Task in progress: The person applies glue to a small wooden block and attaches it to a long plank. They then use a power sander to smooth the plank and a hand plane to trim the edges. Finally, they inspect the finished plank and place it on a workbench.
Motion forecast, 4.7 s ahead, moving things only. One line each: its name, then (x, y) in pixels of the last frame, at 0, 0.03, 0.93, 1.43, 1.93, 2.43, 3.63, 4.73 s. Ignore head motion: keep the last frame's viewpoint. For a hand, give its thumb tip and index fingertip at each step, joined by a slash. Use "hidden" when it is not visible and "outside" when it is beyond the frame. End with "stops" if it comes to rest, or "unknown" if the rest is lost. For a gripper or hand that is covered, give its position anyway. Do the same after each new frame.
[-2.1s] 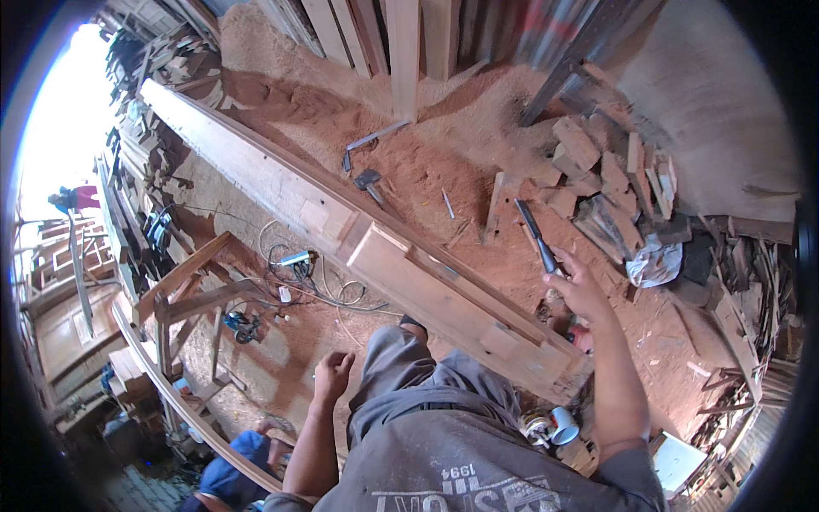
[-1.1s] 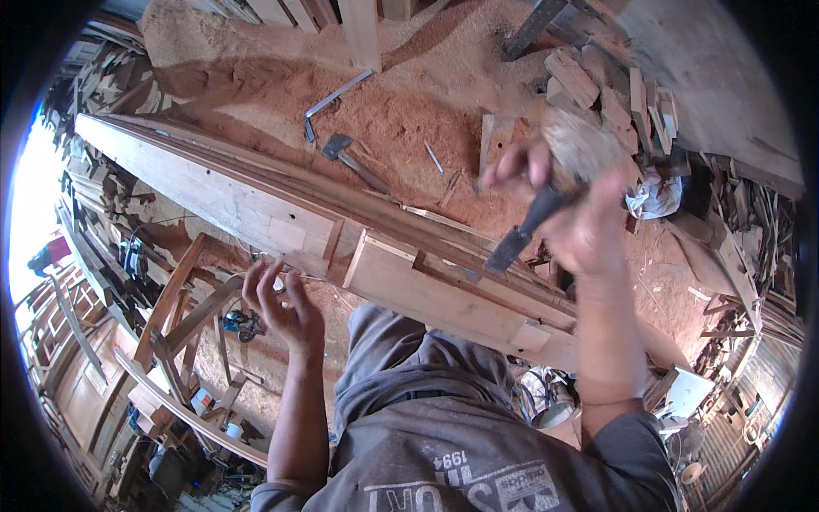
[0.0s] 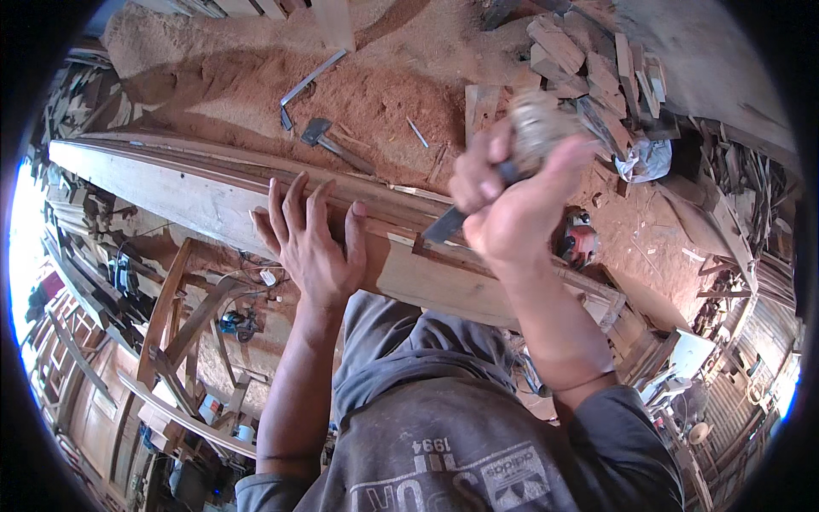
chisel with frayed wooden handle: (507, 173) (512, 169) (492, 143) (512, 137) (575, 199) (633, 240) (640, 246) hidden
left hand: (352, 206)/(325, 182) (353, 206)/(325, 182) (350, 196)/(324, 177) (353, 195)/(327, 178) (345, 193)/(323, 178) (331, 189)/(312, 174) (342, 190)/(321, 175) (368, 200)/(336, 175)
right hand: (595, 151)/(492, 158) (579, 141)/(480, 159) (555, 95)/(489, 129) (561, 93)/(502, 123) (617, 165)/(562, 188) (665, 218)/(624, 229) (686, 210)/(646, 227) (615, 236)/(612, 231)

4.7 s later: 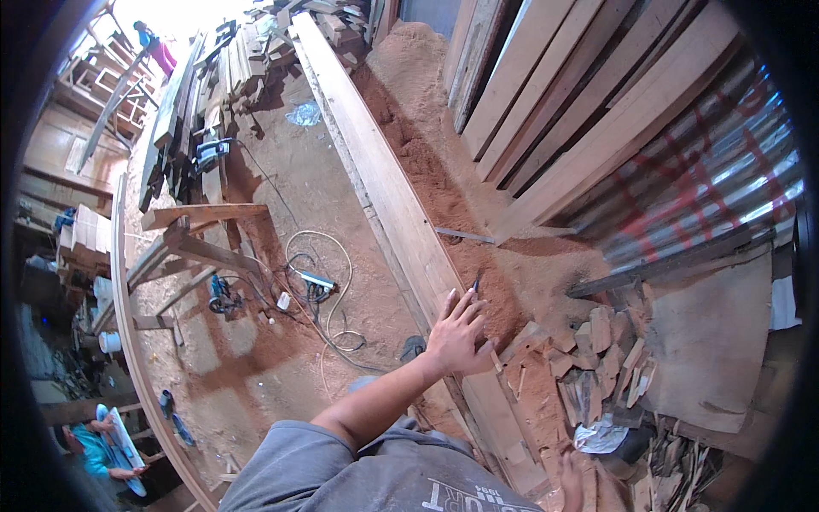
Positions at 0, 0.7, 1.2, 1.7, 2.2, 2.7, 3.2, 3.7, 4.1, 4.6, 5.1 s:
long pale notched wooden plank: (407, 224) (407, 224) (407, 224) (407, 224) (411, 212) (360, 236) (284, 238) (287, 237) (298, 260) (316, 246) (320, 237)
left hand: (494, 341)/(486, 317) (443, 314)/(430, 279) (465, 362)/(452, 325) (433, 455)/(423, 438) (452, 478)/(447, 460) (433, 485)/(441, 469) (303, 476)/(314, 470) (299, 467)/(312, 469) (280, 467)/(300, 477) (254, 449)/(273, 463) (241, 332)/(257, 356)
right hand: (565, 451)/(560, 453) (552, 477)/(552, 470) (550, 471)/(547, 463) (552, 468)/(555, 459) (507, 471)/(554, 437) outside/(464, 489) (438, 489)/(435, 481) (376, 383)/(380, 401) (301, 249)/(319, 263) (263, 226)/(268, 244) (257, 270)/(258, 295)

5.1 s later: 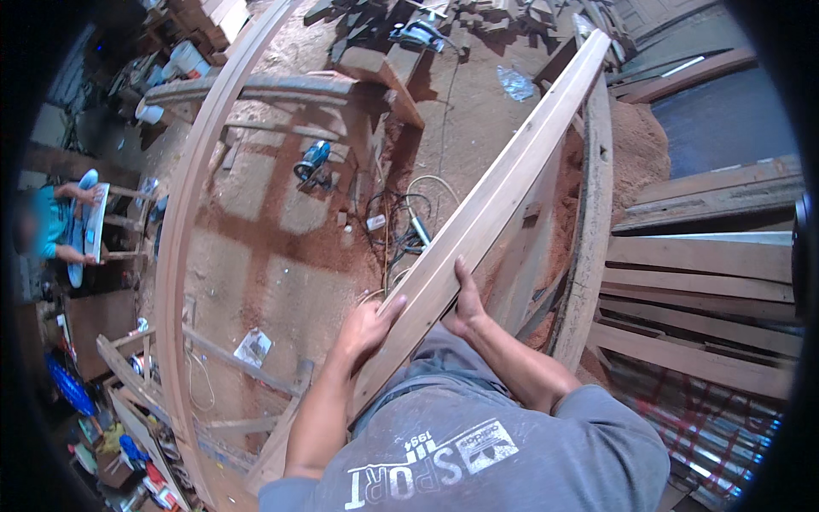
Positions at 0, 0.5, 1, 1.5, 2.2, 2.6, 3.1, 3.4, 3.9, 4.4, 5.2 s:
long pale notched wooden plank: (480, 224) (496, 203) (449, 247) (318, 191) (246, 316) (248, 357) (224, 330) (213, 332) (195, 316) (180, 334) (180, 334)
long reddish notched wooden plank: (183, 205) (183, 205) (183, 205) (183, 205) (183, 205) (183, 205) (183, 205) (183, 205) (168, 311) (158, 317) (158, 317)
left hand: (404, 302)/(387, 322) (345, 373)/(330, 385) (312, 426)/(296, 433) (251, 433)/(249, 440) (231, 426)/(240, 434) (238, 434)/(245, 425) (216, 397)/(223, 391) (205, 389)/(214, 383) (189, 368)/(201, 366) (240, 362)/(251, 358) (353, 452)/(355, 445)
right hand: (468, 257)/(430, 263) (554, 176)/(513, 173) (504, 193)/(465, 194) (331, 170)/(298, 178) (261, 198)/(260, 212) (253, 176)/(252, 197) (221, 171)/(229, 188) (205, 175)/(213, 188) (213, 157)/(212, 177) (269, 244)/(283, 254) (292, 369)/(299, 369)

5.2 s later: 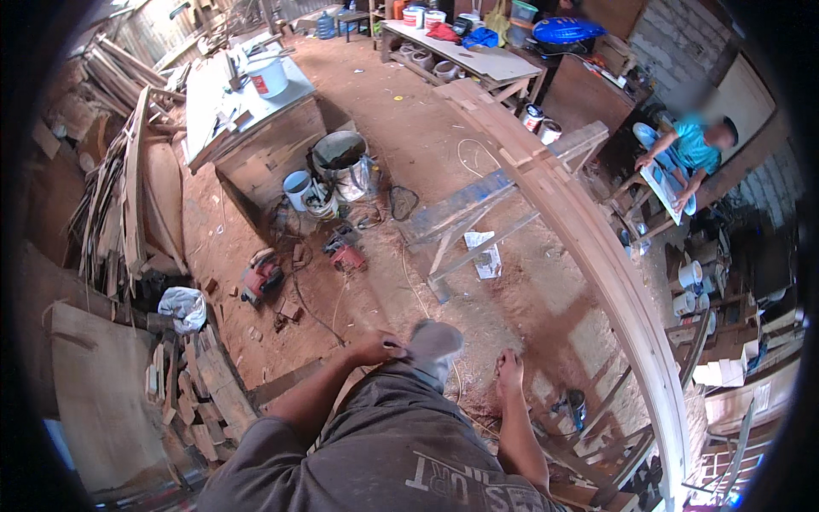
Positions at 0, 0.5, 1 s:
left hand: (404, 354)/(401, 352) (326, 305)/(330, 311) (290, 196)/(288, 209)
right hand: (503, 350)/(500, 359) (381, 310)/(384, 320) (353, 212)/(354, 225)

